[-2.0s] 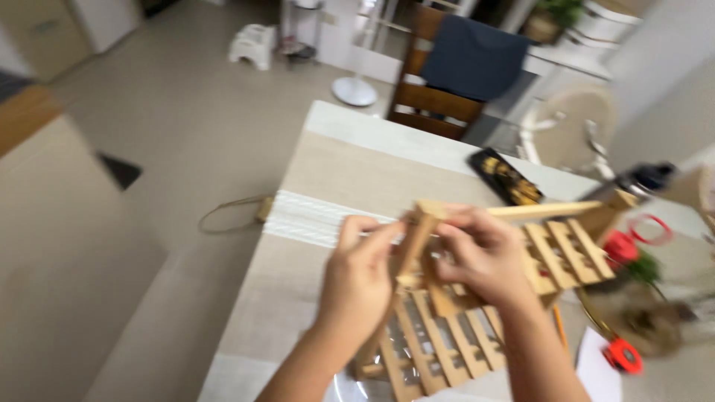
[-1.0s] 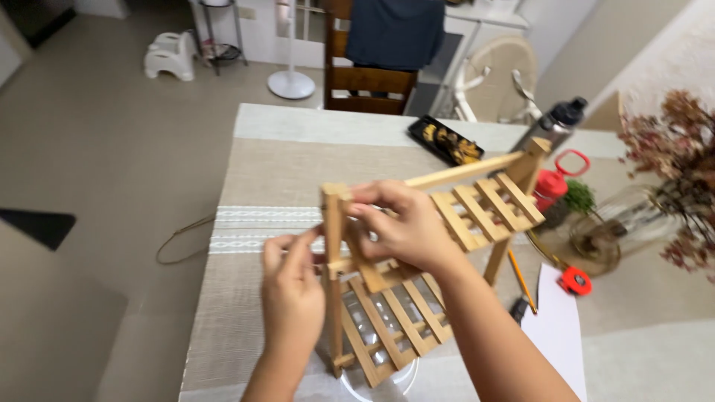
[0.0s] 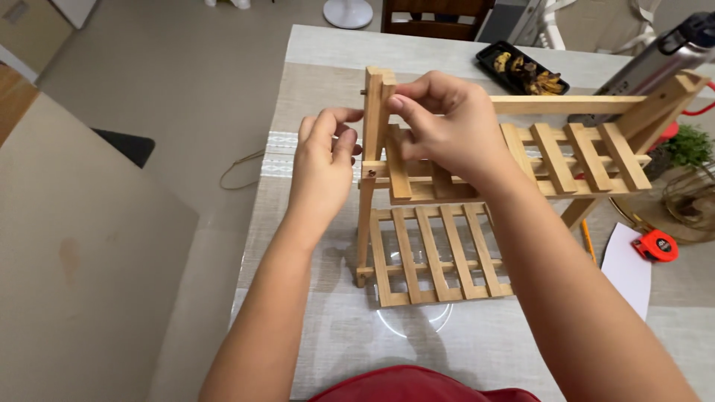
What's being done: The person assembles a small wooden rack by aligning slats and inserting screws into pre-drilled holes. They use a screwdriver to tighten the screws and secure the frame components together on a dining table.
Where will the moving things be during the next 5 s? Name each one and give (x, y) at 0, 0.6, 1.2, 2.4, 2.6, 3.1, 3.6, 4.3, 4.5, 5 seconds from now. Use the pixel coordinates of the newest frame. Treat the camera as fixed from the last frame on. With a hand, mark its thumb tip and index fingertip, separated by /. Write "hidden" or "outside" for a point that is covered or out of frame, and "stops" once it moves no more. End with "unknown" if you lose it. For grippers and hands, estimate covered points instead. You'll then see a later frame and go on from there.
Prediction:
wooden slatted rack: (486, 190) (464, 187) (469, 186) (486, 194) (488, 194) (486, 199) (481, 202) stops
small metal screw: (364, 92) (382, 98) hidden (358, 112) stops
left hand: (349, 130)/(360, 115) (319, 193)/(337, 182) (320, 226)/(333, 214) (355, 118)/(354, 103) (354, 121)/(351, 106) (364, 117)/(361, 106) (367, 114)/(361, 105) (360, 117)/(360, 99) (365, 118)/(367, 97) (346, 121)/(343, 104)
right hand: (392, 102)/(393, 102) (413, 106)/(416, 110) (404, 115)/(405, 113) (395, 123)/(396, 116) (398, 122)/(396, 118) (394, 127)/(394, 124) (394, 126)/(395, 121) (394, 126)/(394, 123) (395, 123)/(394, 118) (401, 130)/(399, 119)

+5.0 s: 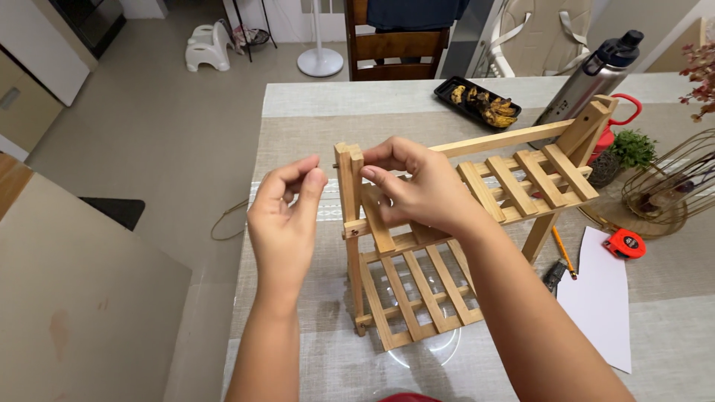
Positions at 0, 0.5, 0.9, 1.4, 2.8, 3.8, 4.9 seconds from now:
wooden slatted rack: (452, 229) (457, 219) (457, 219) (439, 209) (439, 211) stops
left hand: (320, 175)/(316, 161) (371, 222)/(352, 194) (359, 219)/(322, 190) (339, 201)/(311, 181) (323, 163)/(321, 144) (341, 187)/(322, 157) (349, 182)/(311, 146)
right hand: (370, 176)/(368, 166) (392, 227)/(377, 203) (484, 244)/(488, 234) (554, 267)/(560, 263) (401, 156)/(389, 135) (362, 171)/(358, 156) (352, 163)/(353, 152)

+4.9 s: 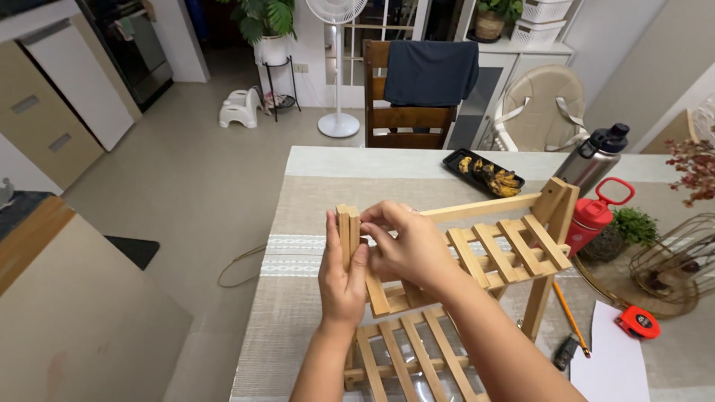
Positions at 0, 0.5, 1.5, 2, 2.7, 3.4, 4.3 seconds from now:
wooden slatted rack: (447, 285) (446, 285) (457, 305) (455, 300) (462, 296) (464, 304) (456, 303)
left hand: (361, 247)/(329, 213) (358, 247)/(325, 214) (366, 258)/(337, 219) (367, 258)/(333, 222) (368, 262)/(335, 225) stops
right hand: (366, 231)/(366, 220) (364, 231)/(366, 218) (372, 250)/(373, 236) (373, 245)/(376, 237) (370, 265)/(371, 241) (376, 253)/(376, 240) (376, 253)/(377, 245)

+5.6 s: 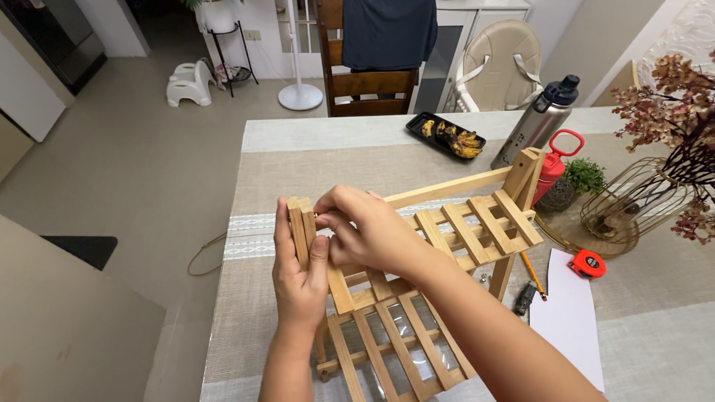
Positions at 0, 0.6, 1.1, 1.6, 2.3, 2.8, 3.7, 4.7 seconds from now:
wooden slatted rack: (411, 268) (408, 271) (409, 270) (407, 272) (404, 275) (402, 243) (403, 249) (396, 252)
small metal nut: (316, 216) (313, 218) (317, 220) (315, 221) (313, 222) (311, 207) (307, 182) (302, 183)
left hand: (322, 237)/(282, 201) (316, 239)/(276, 206) (320, 243)/(284, 210) (319, 245)/(281, 210) (316, 244)/(277, 209) (304, 181)/(268, 144) (309, 200)/(270, 166) (308, 204)/(269, 173)
right hand: (322, 223)/(323, 212) (318, 230)/(320, 215) (321, 226)/(323, 215) (324, 234)/(325, 224) (317, 232)/(315, 217) (312, 163)/(313, 152) (309, 189)/(311, 176) (307, 196)/(310, 177)

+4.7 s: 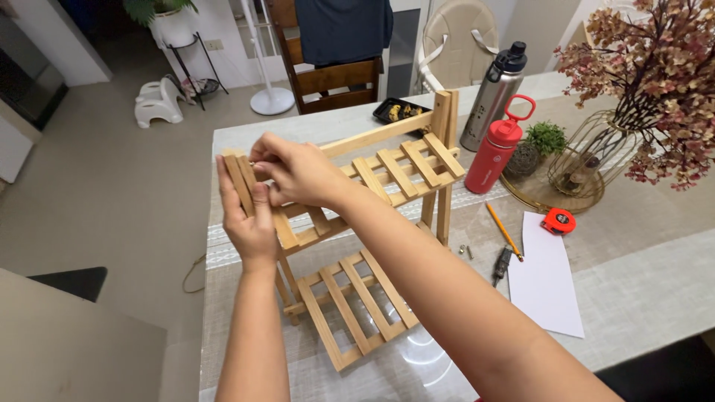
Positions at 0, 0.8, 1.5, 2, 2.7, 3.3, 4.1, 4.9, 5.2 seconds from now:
left hand: (262, 183)/(220, 160) (262, 188)/(222, 164) (267, 192)/(228, 167) (270, 195)/(232, 169) (270, 195)/(229, 170) (267, 198)/(228, 173) (268, 198)/(226, 172) (271, 199)/(230, 176) (268, 201)/(237, 180)
right hand: (259, 176)/(259, 158) (264, 187)/(265, 163) (273, 182)/(276, 175) (299, 190)/(286, 172) (287, 181)/(271, 168) (268, 186)/(268, 166) (268, 180)/(273, 164) (269, 179)/(270, 164) (276, 174)/(269, 163)

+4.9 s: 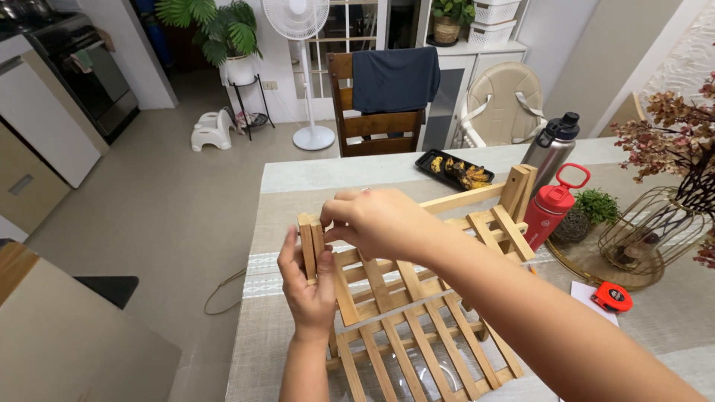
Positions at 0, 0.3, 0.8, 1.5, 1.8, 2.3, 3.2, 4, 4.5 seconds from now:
left hand: (327, 255)/(292, 229) (324, 257)/(298, 234) (324, 259)/(294, 235) (325, 251)/(294, 225) (330, 251)/(291, 214) stops

